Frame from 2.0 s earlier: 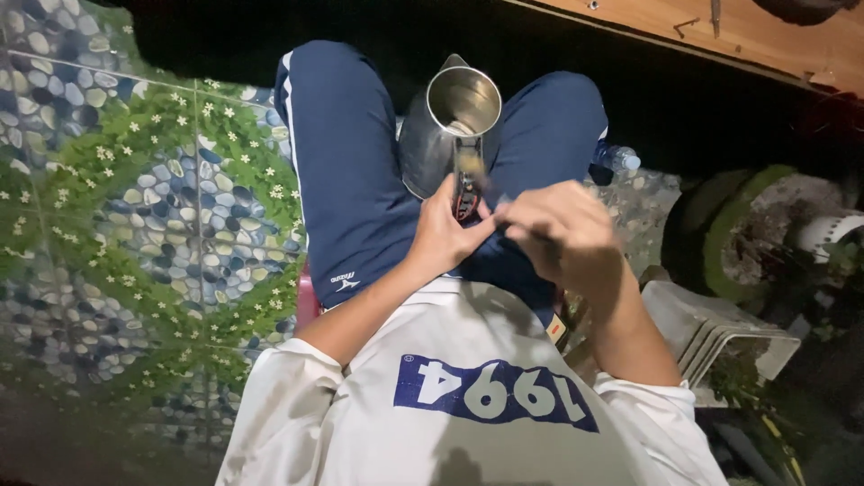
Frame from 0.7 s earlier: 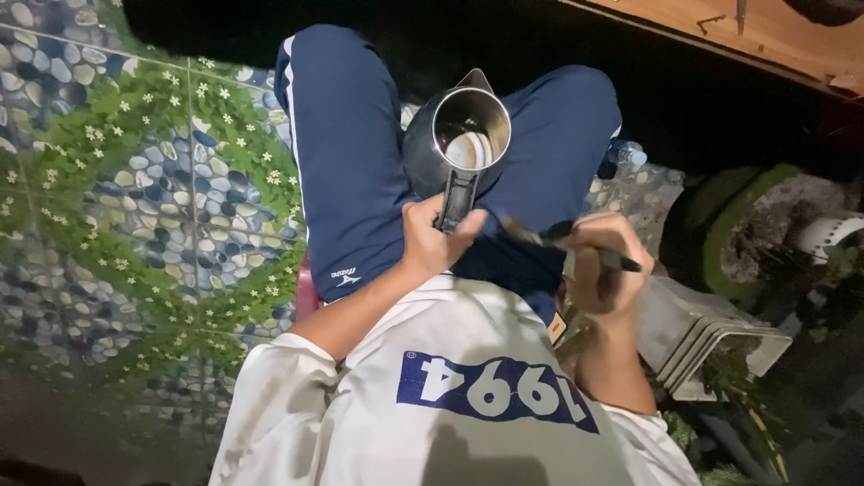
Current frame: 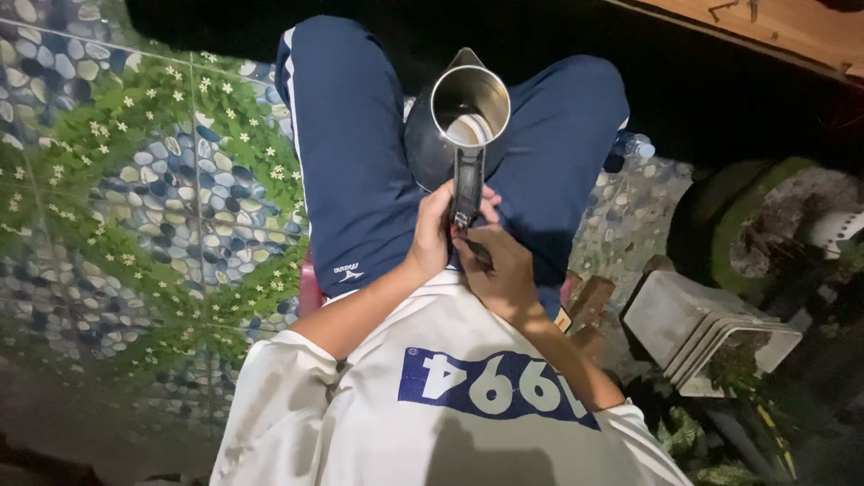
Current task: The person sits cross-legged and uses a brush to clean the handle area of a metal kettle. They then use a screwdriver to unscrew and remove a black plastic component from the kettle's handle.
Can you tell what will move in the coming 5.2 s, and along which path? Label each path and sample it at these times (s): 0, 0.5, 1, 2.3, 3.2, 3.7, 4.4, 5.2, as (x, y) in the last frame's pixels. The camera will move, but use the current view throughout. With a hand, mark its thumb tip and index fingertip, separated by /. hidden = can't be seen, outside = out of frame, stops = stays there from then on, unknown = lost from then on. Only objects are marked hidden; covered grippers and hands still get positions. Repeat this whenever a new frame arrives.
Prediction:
steel electric kettle: (458, 128) (451, 119) (451, 118) (449, 119) (449, 120) (448, 120) (449, 111) (450, 103)
black-handled paintbrush: (481, 254) (495, 239) (496, 235) (507, 240) (494, 267) (499, 251) (530, 225) (479, 266)
black switch with red wires: (462, 220) (466, 203) (468, 199) (471, 213) (455, 242) (466, 216) (498, 187) (434, 274)
left hand: (445, 188)/(492, 194) (426, 161)/(488, 169) (424, 165)/(492, 169) (420, 165)/(483, 166) (414, 168)/(487, 165) (417, 166)/(486, 165) (421, 151)/(487, 146) (418, 135)/(492, 133)
right hand: (455, 243)/(461, 235) (470, 230)/(468, 223) (471, 219)/(466, 221) (480, 229)/(475, 229) (464, 249)/(458, 250) (469, 238)/(472, 229) (498, 214)/(498, 213) (455, 272)/(450, 247)

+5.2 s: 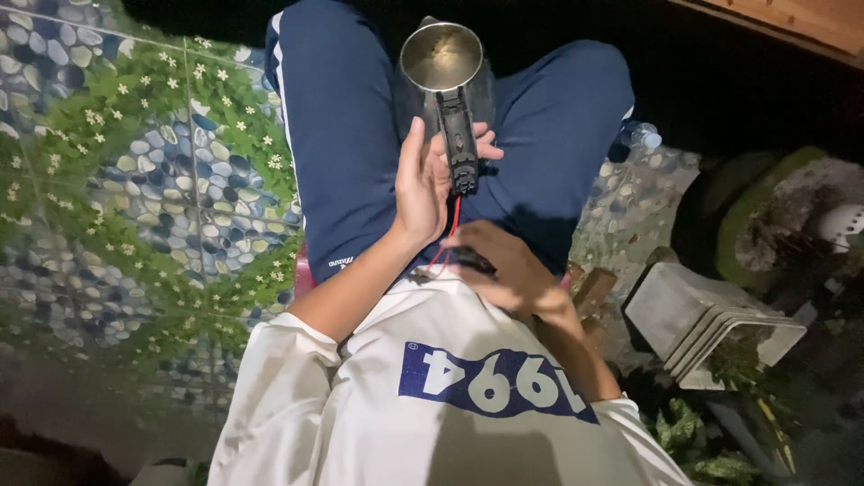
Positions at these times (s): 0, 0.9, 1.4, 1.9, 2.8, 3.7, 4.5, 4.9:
steel electric kettle: (444, 94) (449, 101) (451, 112) (465, 88) (465, 89) (449, 116) (456, 111) (473, 115)
black-handled paintbrush: (475, 262) outside outside outside stops
clear-handled screwdriver: outside outside outside outside outside (599, 176) (557, 152) (576, 172)
black switch with red wires: (424, 274) (397, 264) stops
left hand: (411, 129)/(488, 126) (452, 156)/(482, 143) (491, 181)/(470, 174) (512, 159)/(473, 164) (506, 158)/(473, 163) (539, 222)/(520, 109) (533, 226)/(523, 108) (500, 176)/(524, 111)
right hand: (451, 268)/(446, 243) (647, 3)/outside outside outside outside (589, 160)/(660, 159) (539, 137)/(564, 144) (534, 160)/(559, 163)

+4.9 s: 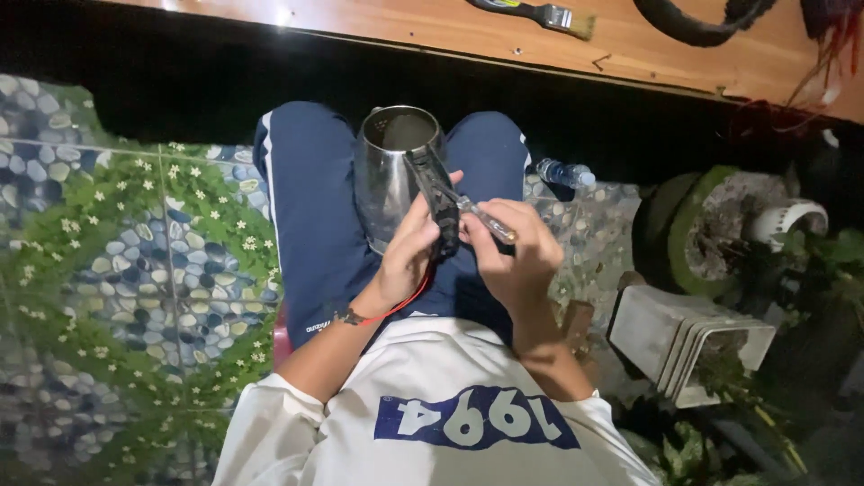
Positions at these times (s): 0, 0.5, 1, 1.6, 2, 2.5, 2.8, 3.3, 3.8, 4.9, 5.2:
steel electric kettle: (402, 180) (414, 174) (412, 171) (410, 171) (410, 171) (408, 168) stops
left hand: (439, 225)/(453, 170) (403, 189)/(454, 169) (395, 184)/(458, 173) (364, 240)/(386, 246) (305, 226)/(329, 226) (391, 211)/(434, 210) (412, 220)/(448, 199) (402, 203)/(457, 196) (401, 198)/(460, 194) (400, 200)/(455, 192) (408, 211)/(444, 200)

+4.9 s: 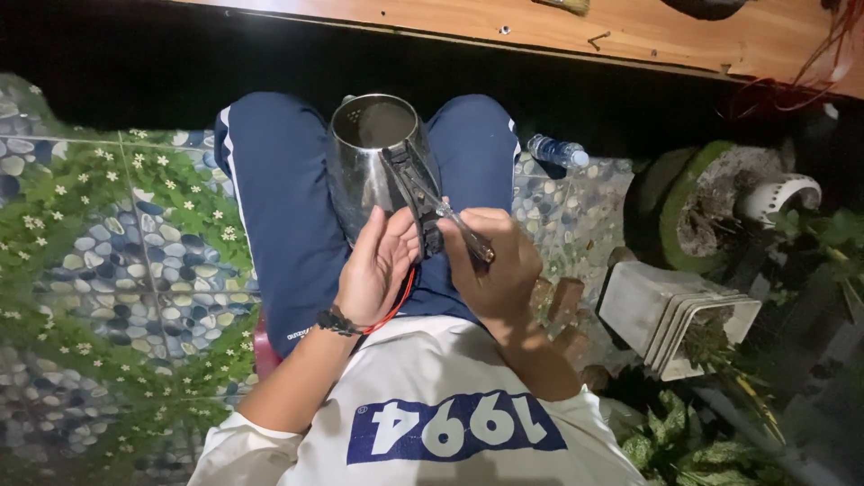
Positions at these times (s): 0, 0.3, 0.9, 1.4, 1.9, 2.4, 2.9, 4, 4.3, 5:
clear-handled screwdriver: (455, 223) (449, 221) (451, 219) (438, 216) (439, 218) (436, 216) (435, 221) (448, 220) (438, 217) (440, 219)
left hand: (378, 209)/(439, 194) (389, 218)/(428, 200) (381, 217)/(427, 196) (374, 217)/(428, 187) (384, 219)/(432, 191) (384, 223)/(428, 197) (384, 221)/(435, 192) (380, 234)/(418, 213) (382, 220)/(432, 194) (391, 216)/(439, 193)
right hand: (439, 224)/(461, 226) (433, 223)/(455, 226) (438, 221)/(461, 222) (421, 220)/(441, 230) (427, 225)/(450, 234) (420, 221)/(440, 230) (417, 223)/(440, 232) (440, 233)/(470, 227) (430, 227)/(450, 233) (430, 234)/(444, 231)

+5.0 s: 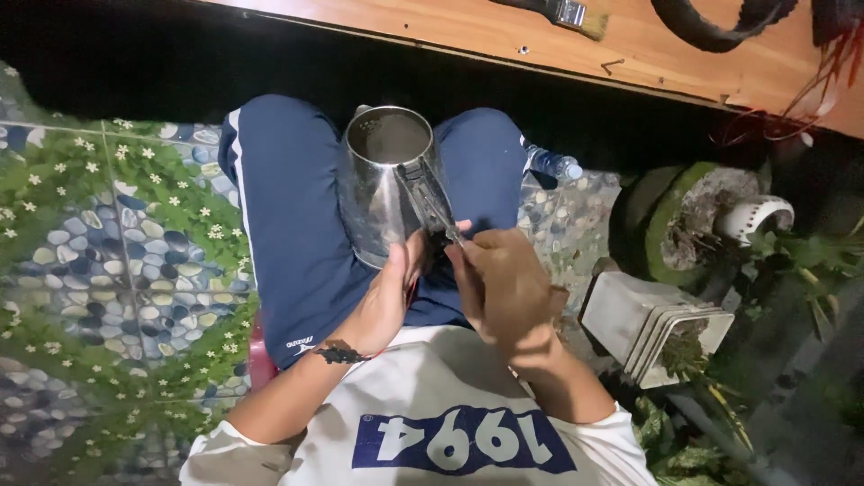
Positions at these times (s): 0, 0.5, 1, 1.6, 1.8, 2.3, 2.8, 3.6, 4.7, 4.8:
left hand: (408, 233)/(453, 209) (395, 240)/(448, 235) (396, 240)/(451, 239) (395, 229)/(451, 216) (402, 226)/(455, 207) (392, 244)/(447, 260) (388, 247)/(442, 246) (392, 234)/(444, 208) (387, 237)/(438, 213) (386, 237)/(434, 215)
right hand: (446, 252)/(460, 249) (451, 248)/(470, 250) (455, 250)/(478, 250) (450, 254)/(467, 249) (440, 259)/(449, 256) (453, 256)/(463, 241) (449, 256)/(479, 247) (446, 258)/(476, 242) (457, 242)/(468, 240) (453, 253)/(448, 252)

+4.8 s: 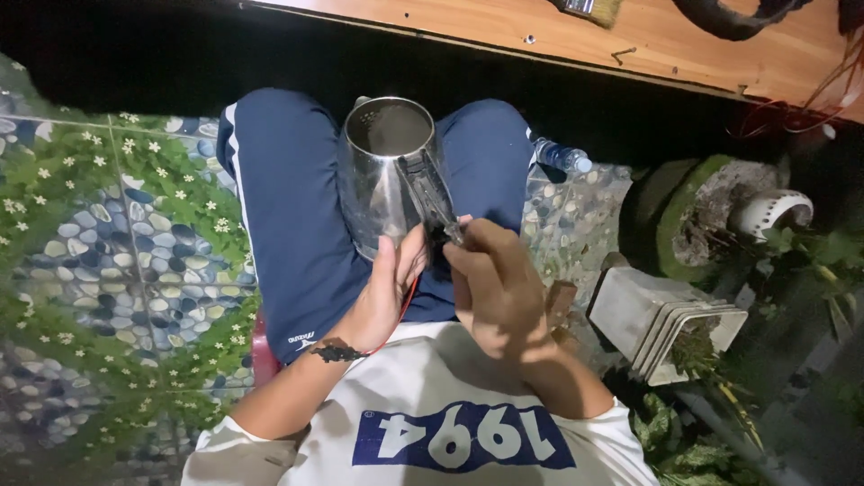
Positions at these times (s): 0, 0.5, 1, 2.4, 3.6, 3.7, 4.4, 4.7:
left hand: (386, 233)/(436, 209) (386, 239)/(434, 216) (383, 236)/(435, 210) (378, 233)/(426, 219) (420, 227)/(441, 204) (418, 229)/(437, 207) (411, 230)/(446, 206) (412, 225)/(448, 203)
right hand: (454, 249)/(449, 248) (451, 240)/(453, 234) (455, 247)/(476, 244) (455, 247)/(465, 241) (458, 246)/(477, 235) (462, 251)/(465, 246) (469, 245)/(475, 243) (467, 244)/(478, 240)

